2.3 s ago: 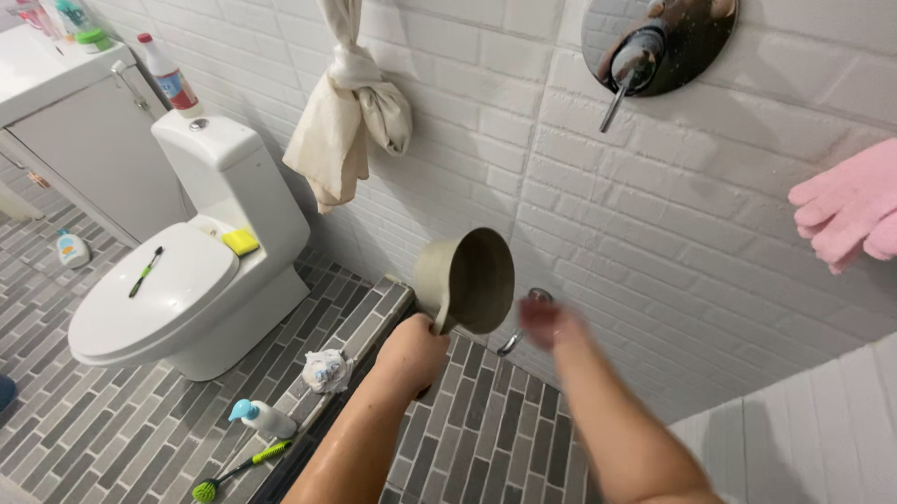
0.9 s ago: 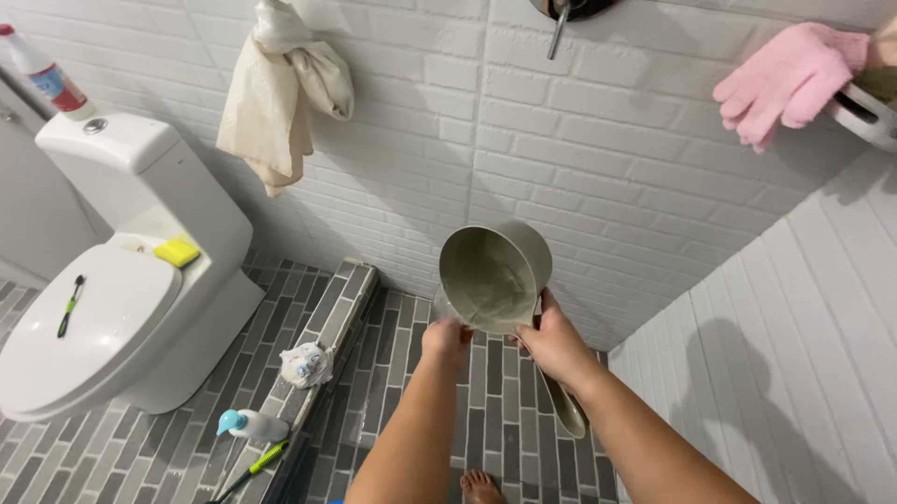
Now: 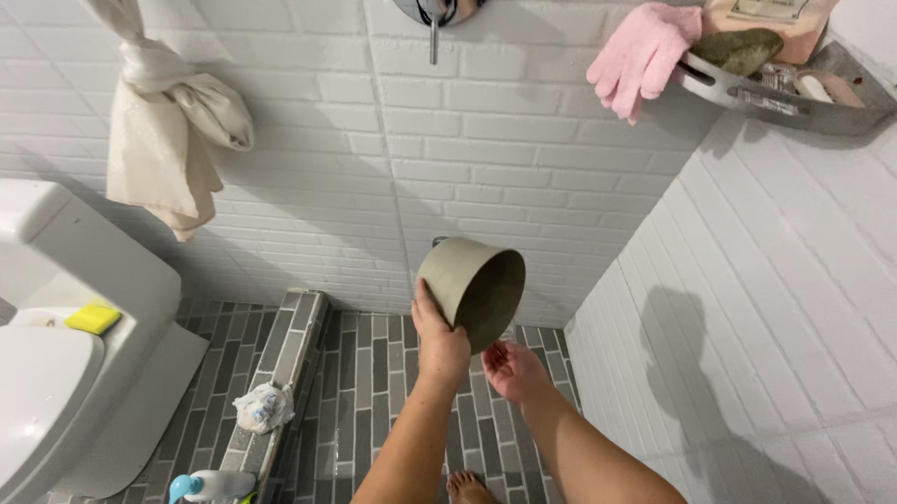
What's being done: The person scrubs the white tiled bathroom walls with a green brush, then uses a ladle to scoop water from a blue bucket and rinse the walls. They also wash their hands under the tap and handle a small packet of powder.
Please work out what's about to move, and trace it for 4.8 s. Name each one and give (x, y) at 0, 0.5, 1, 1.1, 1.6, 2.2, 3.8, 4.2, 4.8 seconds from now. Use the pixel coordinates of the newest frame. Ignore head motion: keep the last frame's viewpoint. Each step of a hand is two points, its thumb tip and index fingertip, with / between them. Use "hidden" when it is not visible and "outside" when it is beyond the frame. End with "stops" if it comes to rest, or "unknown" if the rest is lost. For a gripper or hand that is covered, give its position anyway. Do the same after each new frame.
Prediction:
gray plastic water ladle: (472, 291) (445, 300) (457, 290) (440, 296) (467, 295) (430, 305) hidden hidden hidden
left hand: (453, 335)/(414, 282) (435, 333)/(389, 303) (445, 322)/(433, 317) (457, 337)/(448, 329) (476, 351)/(480, 348) (402, 352)/(393, 334) (536, 326)/(528, 320) outside outside
right hand: (507, 344)/(498, 344) (648, 220)/(643, 213) (464, 338)/(453, 348) (463, 343)/(470, 340) (480, 346)/(473, 344) (467, 341)/(457, 342) (605, 386)/(604, 373) (686, 431)/(685, 422) (694, 426)/(689, 421)

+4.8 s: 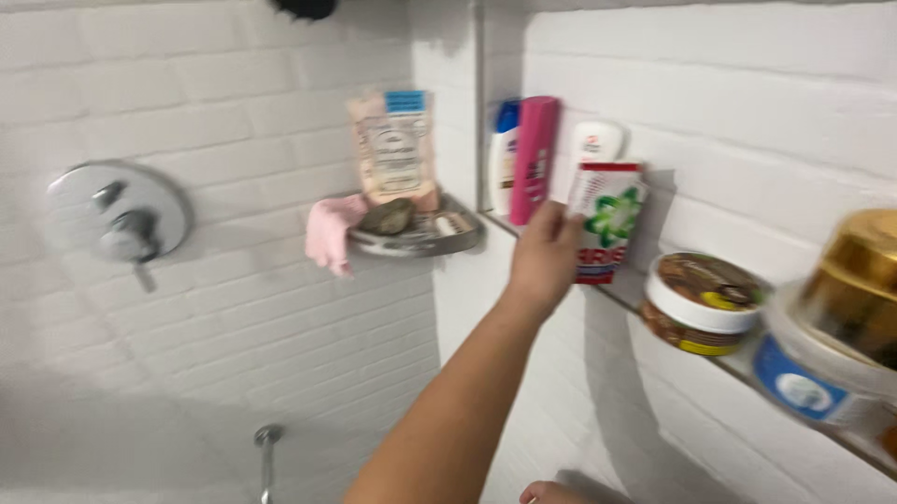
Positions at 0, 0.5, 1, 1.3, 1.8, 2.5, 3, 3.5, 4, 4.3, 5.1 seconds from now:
Ariel detergent powder packet: (607, 223) (188, 429) outside outside outside outside (25, 389) (40, 352) (29, 356) (100, 356) (209, 300)
left hand: (574, 220)/(571, 227) (156, 446)/(174, 442) outside outside outside outside (5, 395)/(27, 377) (31, 354)/(50, 341) (27, 366)/(50, 366) (27, 355)/(59, 350) (44, 356)/(76, 355)
right hand: outside (371, 492)/(368, 500) (228, 439)/(195, 453) (195, 414)/(162, 417) (188, 384)/(158, 382) (177, 361)/(181, 373) (165, 411)/(165, 423) (55, 346)/(59, 352) outside/(32, 355) (67, 376)/(87, 369) (187, 302)/(205, 297)

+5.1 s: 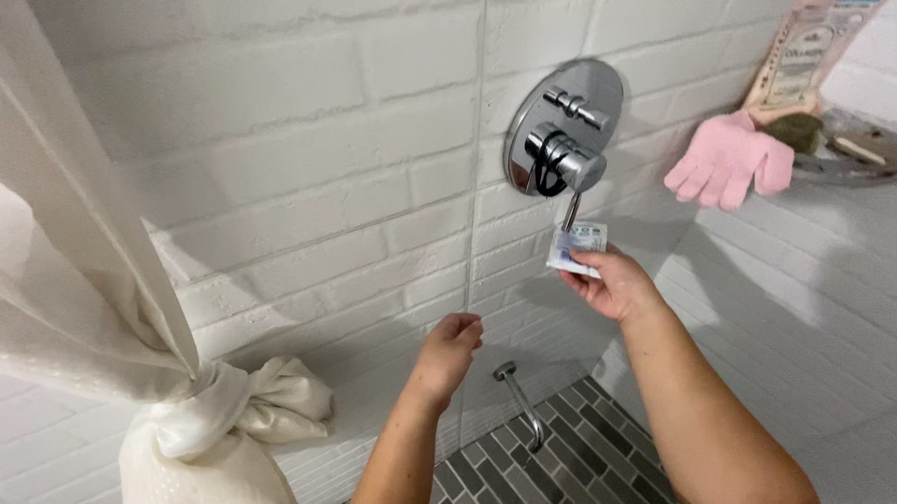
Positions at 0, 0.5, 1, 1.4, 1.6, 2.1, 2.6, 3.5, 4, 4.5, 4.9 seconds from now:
Ariel detergent powder packet: (577, 248) (562, 255) (558, 257) (530, 267) (528, 268) (497, 275) (458, 300) (447, 299) (480, 292) (548, 276) (557, 276)
left hand: (477, 324)/(480, 320) (469, 346)/(473, 343) (462, 355)/(469, 352) (458, 360)/(464, 354) (454, 361)/(461, 356) (440, 329)/(450, 333) (433, 296)/(442, 302) (429, 293)/(426, 293) (461, 289)/(464, 290) (470, 301)/(478, 305) (480, 309)/(486, 313)
right hand: (575, 251)/(572, 244) (555, 261)/(562, 245) (560, 253)/(555, 252) (529, 265)/(528, 260) (526, 262)/(522, 258) (506, 267)/(495, 267) (475, 284)/(458, 292) (445, 292)/(443, 293) (487, 274)/(482, 280) (547, 269)/(542, 259) (560, 248)/(554, 253)

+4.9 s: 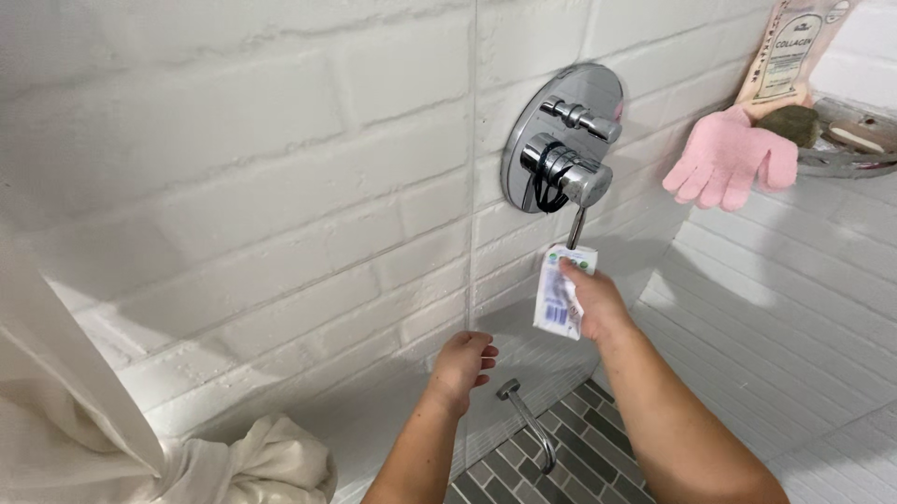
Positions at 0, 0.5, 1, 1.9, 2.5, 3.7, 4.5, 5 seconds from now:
Ariel detergent powder packet: (563, 291) (613, 249) (556, 299) (474, 391) (700, 414) outside outside hidden
left hand: (485, 335)/(491, 338) (489, 349)/(494, 352) (479, 364)/(485, 366) (421, 392)/(429, 390) (617, 378)/(624, 384) (606, 355)/(623, 358) (615, 346)/(630, 342) (644, 353)/(642, 379)
right hand: (564, 261)/(558, 266) (612, 223)/(611, 231) (559, 280)/(554, 283) (469, 380)/(464, 374) (722, 396)/(700, 388) outside (767, 303)/(755, 294) (645, 385)/(618, 396)

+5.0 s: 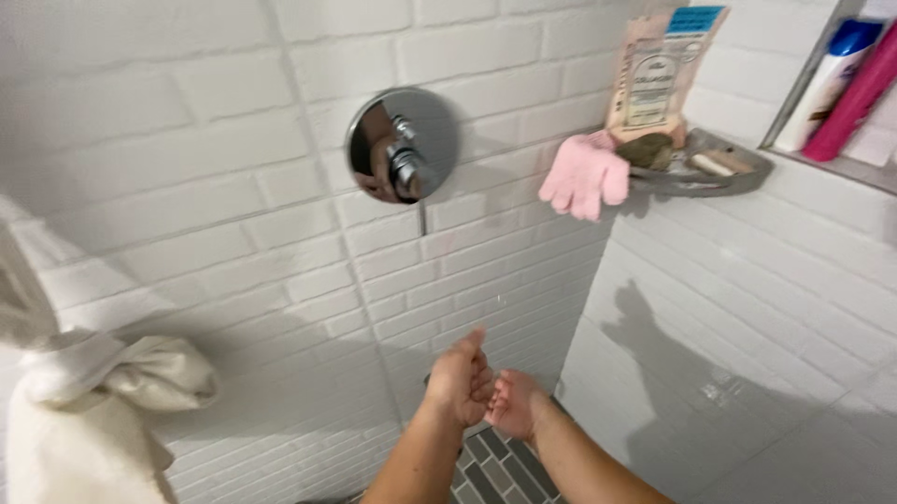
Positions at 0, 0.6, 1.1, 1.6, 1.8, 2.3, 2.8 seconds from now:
left hand: (473, 333)/(467, 354) (430, 396)/(450, 401) (416, 378)/(436, 373) outside/(433, 495) outside outside outside
right hand: (502, 373)/(476, 379) (489, 376)/(510, 370) (476, 343)/(447, 349) (468, 369)/(453, 371) (434, 416)/(427, 415) outside outside

